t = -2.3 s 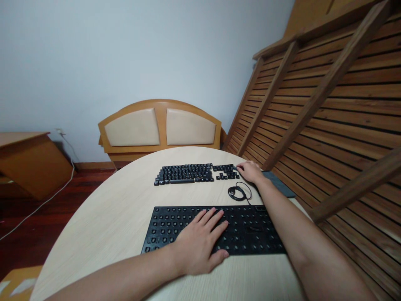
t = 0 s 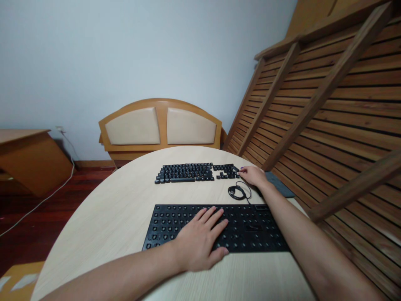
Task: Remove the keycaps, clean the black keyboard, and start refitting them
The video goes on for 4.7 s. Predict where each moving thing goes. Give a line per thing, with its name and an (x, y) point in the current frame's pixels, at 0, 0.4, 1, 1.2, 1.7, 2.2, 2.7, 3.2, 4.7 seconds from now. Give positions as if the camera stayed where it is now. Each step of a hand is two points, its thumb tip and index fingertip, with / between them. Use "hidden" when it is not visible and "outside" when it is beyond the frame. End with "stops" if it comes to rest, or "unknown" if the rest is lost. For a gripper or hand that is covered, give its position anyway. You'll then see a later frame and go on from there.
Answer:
small black keycap: (157, 181) (157, 181) (157, 181) (157, 181) (157, 181) (153, 182) (164, 213) (158, 229) (154, 232)
right hand: (239, 172)/(240, 172) (239, 172)/(240, 171) (237, 170)/(234, 168) (219, 192)/(214, 187) (200, 247)/(197, 212) (201, 242)/(199, 209) (201, 240)/(199, 208) (214, 217)/(210, 198) (163, 250)/(157, 234)

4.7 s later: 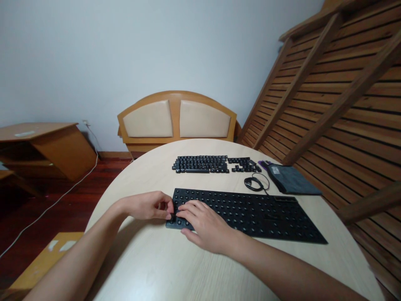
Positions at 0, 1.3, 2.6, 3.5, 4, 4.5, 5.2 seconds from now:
small black keycap: (178, 171) (178, 171) (178, 171) (178, 171) (175, 174) (195, 198) (191, 208)
left hand: (173, 218)/(170, 219) (170, 225)/(168, 220) (169, 221)/(168, 222) (180, 174)/(179, 167) (177, 175)/(175, 174) (195, 200)/(192, 197) (179, 202)/(184, 193)
right hand: (182, 233)/(176, 218) (182, 231)/(172, 220) (182, 230)/(170, 221) (182, 231)/(174, 220) (181, 232)/(175, 220) (199, 205)/(198, 199) (191, 209)/(191, 206)

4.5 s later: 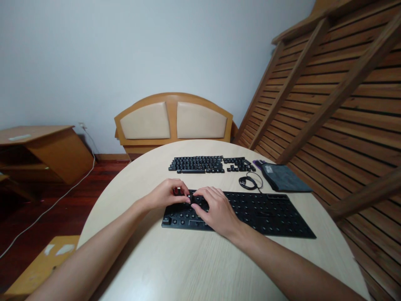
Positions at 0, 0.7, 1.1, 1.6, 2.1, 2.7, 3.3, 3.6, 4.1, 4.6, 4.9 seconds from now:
small black keycap: (190, 197) (186, 208) (181, 209) (175, 218) (173, 222) stops
left hand: (190, 200)/(187, 197) (175, 202)/(180, 193) (176, 203)/(180, 194) (176, 204)/(177, 198) (176, 204)/(177, 198) (175, 204)/(177, 198) (176, 204)/(177, 198) (176, 204)/(176, 198) (176, 204)/(176, 198) (176, 203)/(176, 198) (179, 196)/(177, 195)
right hand: (194, 204)/(193, 198) (186, 208)/(186, 205) (182, 208)/(180, 206) (175, 223)/(176, 218) (175, 225)/(172, 223) (174, 225)/(173, 219) (175, 225)/(173, 223) (175, 224)/(176, 226) (175, 224)/(177, 226) (178, 224)/(178, 226) (190, 232)/(183, 222)

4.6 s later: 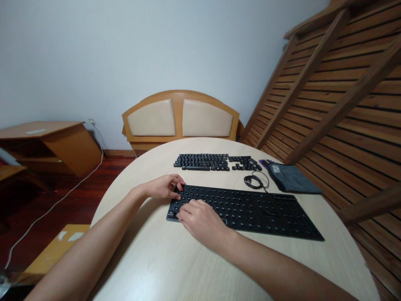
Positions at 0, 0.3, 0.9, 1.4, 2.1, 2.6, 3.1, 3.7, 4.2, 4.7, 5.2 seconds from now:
small black keycap: (184, 169) (184, 169) (183, 168) (179, 171) (194, 199) (188, 212) stops
left hand: (180, 198)/(181, 193) (183, 192)/(182, 191) (180, 171)/(187, 166) (179, 173)/(182, 171) (192, 201)/(197, 201) (184, 214)/(190, 215) (185, 215)/(189, 216) (184, 216)/(184, 214) (183, 216)/(184, 214) (192, 210)/(188, 208) (191, 170)/(192, 166)
right hand: (182, 219)/(182, 221) (194, 227)/(187, 217) (217, 214)/(210, 201) (217, 213)/(211, 202) (217, 232)/(208, 202) (216, 229)/(208, 200) stops

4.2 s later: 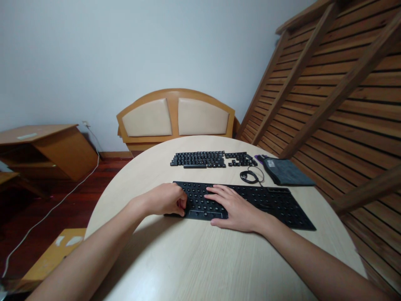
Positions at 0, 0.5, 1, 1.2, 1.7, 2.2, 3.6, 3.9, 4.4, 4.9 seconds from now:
black spacebar keycap: (195, 166) (195, 166) (195, 166) (195, 167) (194, 171) (206, 191) (207, 211) stops
left hand: (181, 214)/(182, 212) (190, 208)/(186, 206) (187, 168)/(189, 165) (188, 169)/(189, 167) (185, 171)/(186, 170) (194, 195)/(195, 193) (192, 213)/(196, 212) stops

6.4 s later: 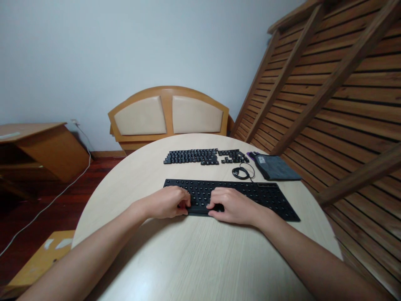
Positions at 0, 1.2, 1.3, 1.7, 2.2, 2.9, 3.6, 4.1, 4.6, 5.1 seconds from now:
black keyboard: (225, 200) (212, 203) (211, 203) (211, 204) (211, 206) stops
black spacebar keycap: (198, 211) (186, 220) stops
small black keycap: (203, 164) (203, 164) (203, 164) (203, 164) (203, 164) (203, 164) (201, 166) (206, 200) (207, 206) (208, 207)
left hand: (186, 213)/(187, 211) (190, 234)/(199, 184) (191, 233)/(199, 183) (190, 231)/(202, 182) (189, 233)/(201, 184) (194, 231)/(198, 187) (196, 222)/(199, 187) (196, 222)/(198, 186) (185, 224)/(194, 186) (188, 235)/(190, 209)
right hand: (212, 212)/(211, 212) (216, 205)/(209, 188) (221, 192)/(215, 180) (233, 177)/(233, 181) (239, 173)/(249, 185) (214, 166)/(214, 167) (203, 167)/(203, 166) (208, 203)/(206, 200) (210, 209)/(206, 206) (210, 211)/(205, 207)

